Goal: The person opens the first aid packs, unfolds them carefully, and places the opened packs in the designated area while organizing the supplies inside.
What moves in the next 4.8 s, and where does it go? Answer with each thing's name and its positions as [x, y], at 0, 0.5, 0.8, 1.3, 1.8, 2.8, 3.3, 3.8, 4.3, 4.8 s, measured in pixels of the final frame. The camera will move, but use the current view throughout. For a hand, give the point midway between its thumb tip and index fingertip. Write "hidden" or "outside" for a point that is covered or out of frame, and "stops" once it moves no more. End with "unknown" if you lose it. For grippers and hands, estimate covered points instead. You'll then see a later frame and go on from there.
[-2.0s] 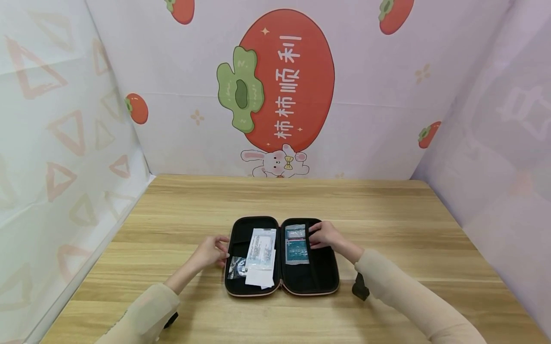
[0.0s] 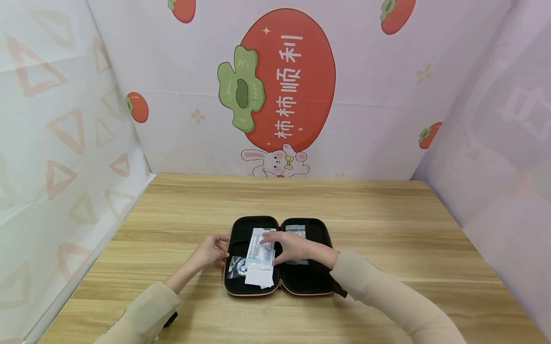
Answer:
teal and white dressing packet: [261, 247] [258, 248] [253, 249] [253, 249] [250, 249] [265, 221] [287, 221] [302, 225] [315, 233] [325, 240]
right hand: [264, 255] [262, 256] [263, 252] [258, 254] [260, 254] [275, 219] [295, 216] [312, 220] [326, 229] [335, 237]

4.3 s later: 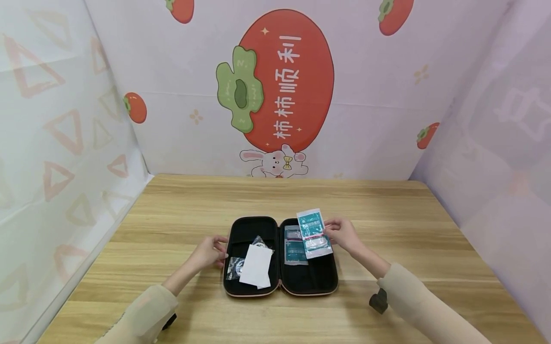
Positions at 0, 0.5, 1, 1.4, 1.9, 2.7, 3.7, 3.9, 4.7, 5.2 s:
teal and white dressing packet: [314, 233] [323, 240] [325, 244] [322, 246] [316, 246] [305, 245] [296, 244] stops
right hand: [325, 229] [334, 237] [335, 241] [331, 242] [324, 243] [314, 242] [309, 241] [309, 242] [312, 239] [296, 243]

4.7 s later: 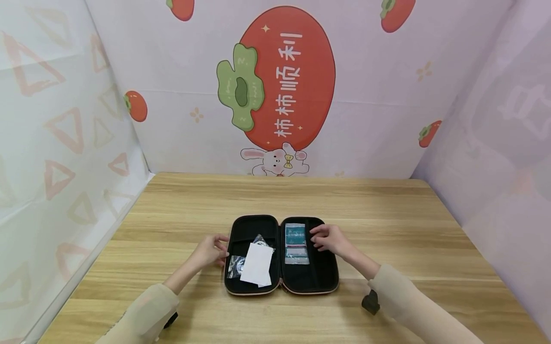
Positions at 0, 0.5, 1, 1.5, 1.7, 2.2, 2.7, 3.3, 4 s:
right hand: [312, 238] [297, 242] [276, 252] [260, 264] [255, 268] [250, 274] [250, 275] [251, 270] [259, 255]

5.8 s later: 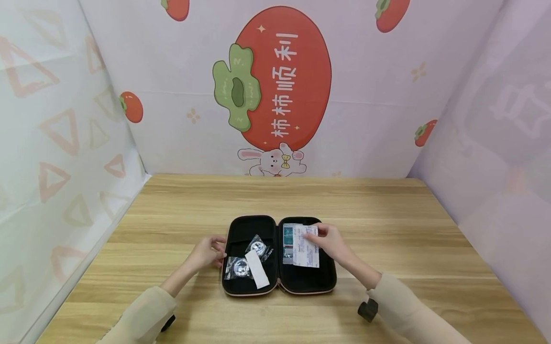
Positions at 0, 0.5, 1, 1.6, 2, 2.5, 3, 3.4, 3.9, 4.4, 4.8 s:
wide white sachet: [306, 247] [321, 252] [325, 259] [323, 266] [322, 265] [321, 266] [313, 267] [313, 267] [304, 269] [299, 267] [297, 268]
right hand: [305, 236] [321, 241] [325, 248] [321, 255] [319, 253] [318, 255] [311, 257] [319, 256] [313, 257] [310, 257] [308, 257]

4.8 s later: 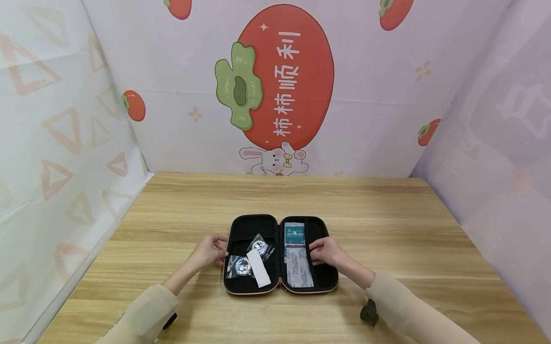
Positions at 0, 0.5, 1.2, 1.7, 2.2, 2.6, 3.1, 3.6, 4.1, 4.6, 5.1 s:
narrow white bandage strip packet: [258, 268] [258, 268] [258, 268] [258, 268] [258, 268] [259, 268] [257, 267] [256, 266] [262, 265] [267, 261] [277, 256]
right hand: [310, 256] [311, 254] [301, 251] [278, 261] [260, 268] [255, 270] [250, 269] [248, 268] [257, 264] [270, 258] [281, 254]

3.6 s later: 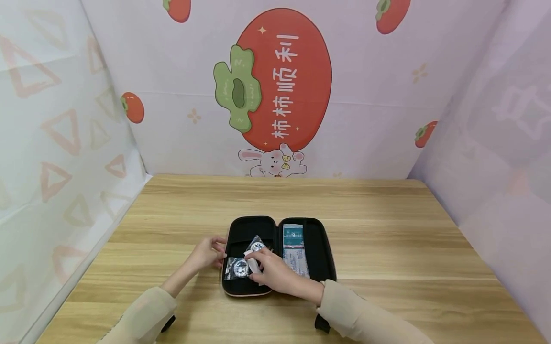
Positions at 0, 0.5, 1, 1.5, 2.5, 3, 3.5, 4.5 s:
narrow white bandage strip packet: [255, 268] [260, 267] [266, 262] [276, 257] [309, 254] [318, 256] [317, 259] [315, 259]
right hand: [246, 270] [256, 266] [268, 260] [279, 256] [313, 252] [323, 254] [322, 258] [318, 258]

